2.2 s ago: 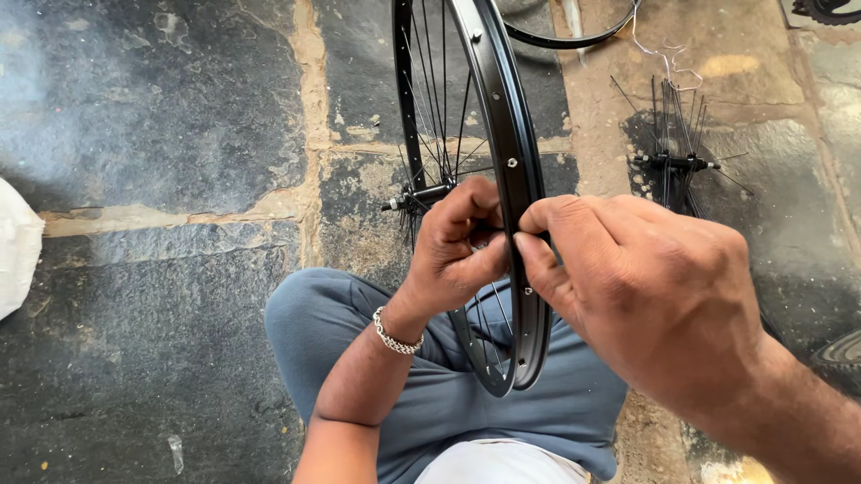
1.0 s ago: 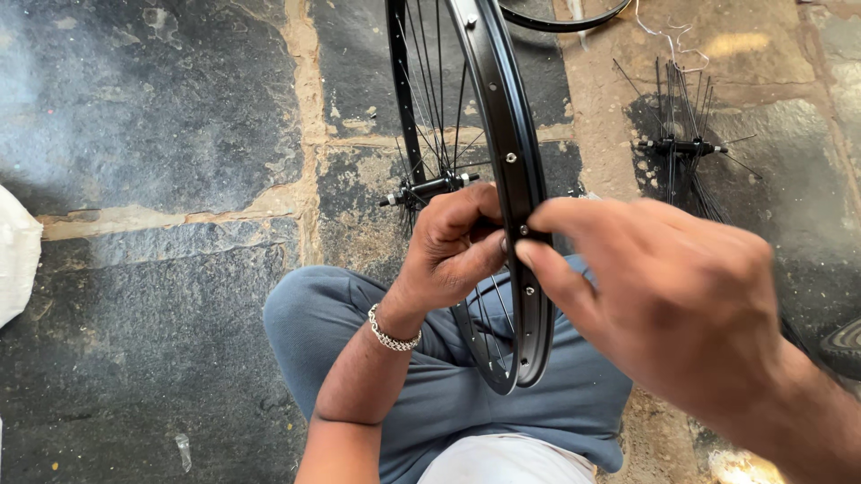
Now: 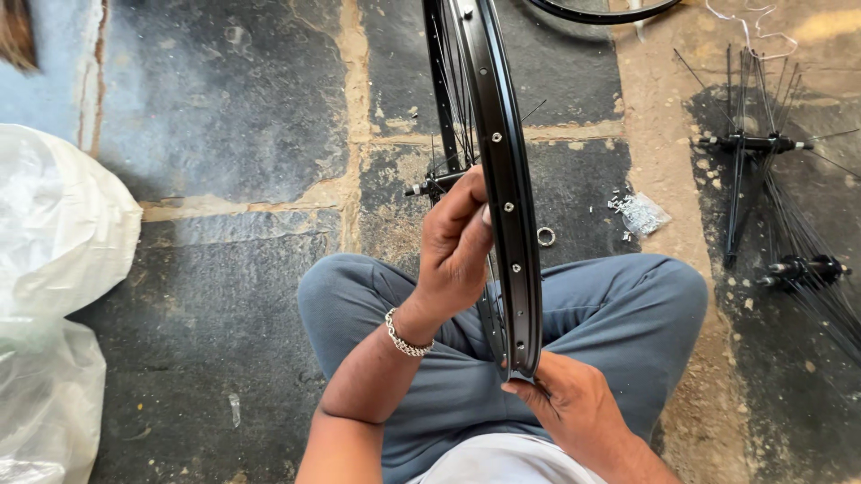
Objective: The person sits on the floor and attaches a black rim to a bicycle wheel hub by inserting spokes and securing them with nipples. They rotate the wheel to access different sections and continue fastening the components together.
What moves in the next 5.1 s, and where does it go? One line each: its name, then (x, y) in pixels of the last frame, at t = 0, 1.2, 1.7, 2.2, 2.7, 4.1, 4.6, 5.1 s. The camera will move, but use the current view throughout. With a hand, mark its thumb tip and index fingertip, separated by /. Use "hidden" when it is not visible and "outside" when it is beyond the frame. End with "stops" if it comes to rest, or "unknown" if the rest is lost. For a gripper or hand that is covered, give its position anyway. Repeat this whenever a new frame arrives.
black spoked bicycle wheel: (482, 168) (514, 175) (521, 175) (516, 164) (512, 162) (511, 158) (520, 165) (513, 170)
left hand: (497, 206)/(510, 214) (540, 177)/(542, 174) (546, 174)/(561, 159) (537, 157)/(562, 132) (528, 152)/(552, 122) (578, 238)/(547, 195) (577, 235)/(576, 230) (564, 241)/(585, 248)
right hand: (507, 387)/(514, 366) (571, 326)/(567, 314) (572, 322)/(562, 312) (565, 320)/(553, 310) (562, 320)/(550, 309) (571, 321)/(561, 312) (572, 319)/(566, 313) (572, 332)/(572, 312)

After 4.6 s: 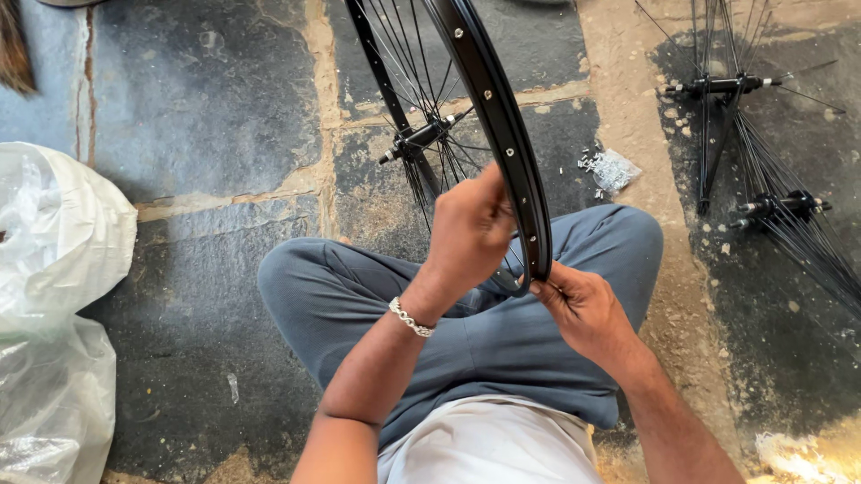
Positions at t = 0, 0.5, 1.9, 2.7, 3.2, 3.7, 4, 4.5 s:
small silver spoke nipple: hidden hidden (537, 222) (524, 210) hidden hidden hidden hidden
left hand: (514, 192)/(514, 187) (494, 196)/(517, 201) (499, 196)/(519, 199) (509, 194)/(527, 195) (514, 194)/(536, 191) (510, 199)/(525, 196) (508, 193)/(534, 175) (510, 194)/(528, 196)
right hand: (531, 281)/(528, 276) (536, 295)/(537, 276) (542, 223)/(548, 215) (529, 214)/(532, 198) (538, 215)/(537, 198) (527, 212)/(540, 199) (528, 208)/(529, 196) (522, 206)/(520, 195)

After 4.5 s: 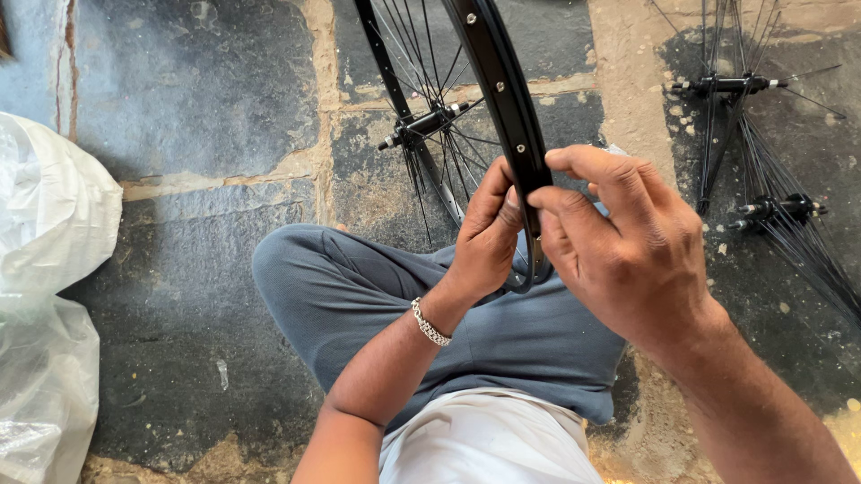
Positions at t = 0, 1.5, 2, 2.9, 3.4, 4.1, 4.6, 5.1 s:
black spoked bicycle wheel: (457, 124) (460, 126) (465, 128) (483, 95) (483, 109) (475, 124) (475, 126) (465, 119)
small silver spoke nipple: hidden hidden hidden hidden hidden hidden (555, 194) (534, 201)
left hand: (519, 186)/(537, 189) (524, 177)/(555, 167) (534, 180)/(562, 181) (557, 152)/(582, 169) (553, 173)/(573, 185) (543, 189)/(559, 179) (535, 179)/(563, 185) (515, 188)/(535, 189)
right hand: (535, 199)/(534, 188) (543, 196)/(563, 191) (551, 205)/(554, 199) (594, 190)/(596, 186) (587, 197)/(592, 195) (554, 199)/(585, 179) (552, 270)/(557, 242) (526, 288)/(526, 266)

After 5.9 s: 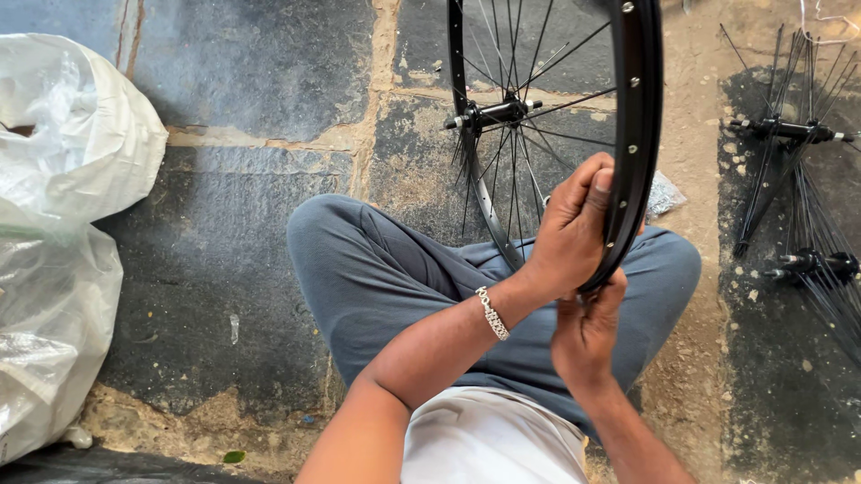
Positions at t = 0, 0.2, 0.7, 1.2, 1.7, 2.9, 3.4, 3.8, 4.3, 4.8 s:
black spoked bicycle wheel: (552, 118) (560, 118) (547, 113) (530, 114) (551, 120) (527, 122) stops
left hand: (611, 176)/(624, 209) (628, 166)/(635, 209) (491, 166)/(464, 137) (497, 179)/(503, 210) (512, 209)/(501, 192) (463, 153)/(476, 140) (457, 147)/(467, 138) (465, 146)/(470, 141) (460, 149)/(464, 146) (460, 152)/(465, 143)
right hand: (568, 287)/(586, 266) (550, 291)/(568, 272) (565, 234)/(602, 200) (523, 256)/(537, 237) (554, 245)/(555, 238) (536, 252)/(537, 245) stops

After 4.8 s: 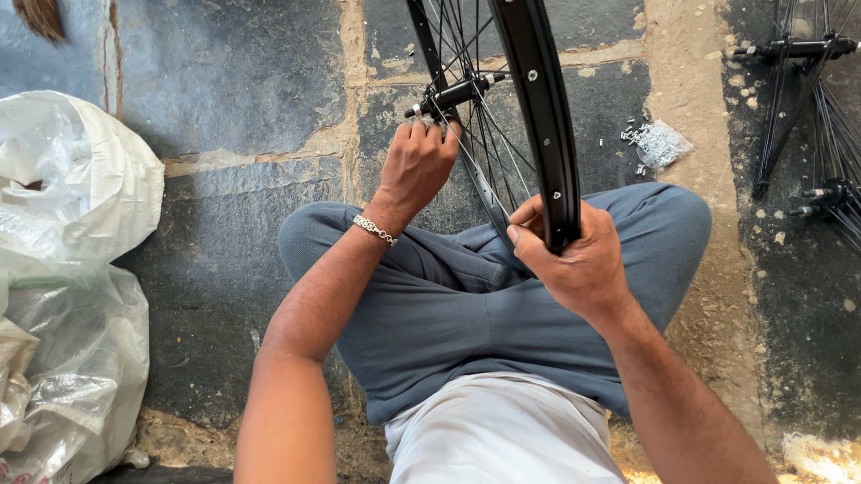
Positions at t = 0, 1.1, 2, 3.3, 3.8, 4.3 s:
black spoked bicycle wheel: (494, 100) (495, 101) (493, 100) (527, 82) (481, 94) (477, 106)
left hand: (440, 135)/(444, 125) (436, 129)/(441, 128) (484, 223)/(493, 192) (557, 137)/(576, 120) (520, 150)/(542, 162) (488, 173)/(517, 162)
right hand: (516, 232)/(517, 226) (515, 233)/(516, 227) (519, 229)/(519, 221) (559, 230)/(569, 222) (505, 249)/(524, 221) (650, 166)/(662, 154)

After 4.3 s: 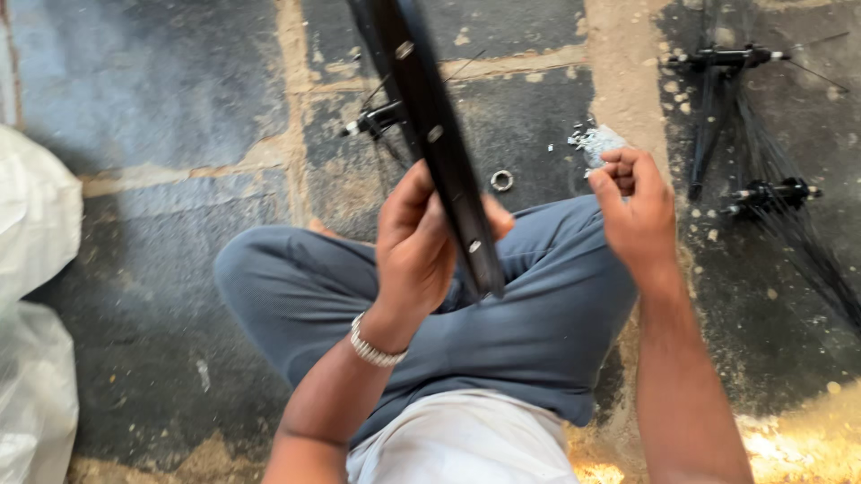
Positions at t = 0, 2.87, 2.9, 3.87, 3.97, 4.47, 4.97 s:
black spoked bicycle wheel: (420, 128) (412, 85) (412, 83) (421, 108) (418, 106) (426, 101) (428, 98)
small silver spoke nipple: hidden hidden hidden (588, 204) (557, 201) (504, 189) hidden
left hand: (435, 199)/(465, 185) (456, 198)/(478, 207) (456, 199)/(479, 206) (479, 171)/(508, 176) (480, 169)/(508, 173) (500, 164)/(521, 166) (503, 161)/(526, 162)
right hand: (597, 174)/(607, 161) (672, 99)/(672, 96) (672, 99)/(672, 96) (595, 214)/(592, 202) (562, 210)/(573, 192) (512, 195)/(521, 174) (506, 194)/(517, 171)

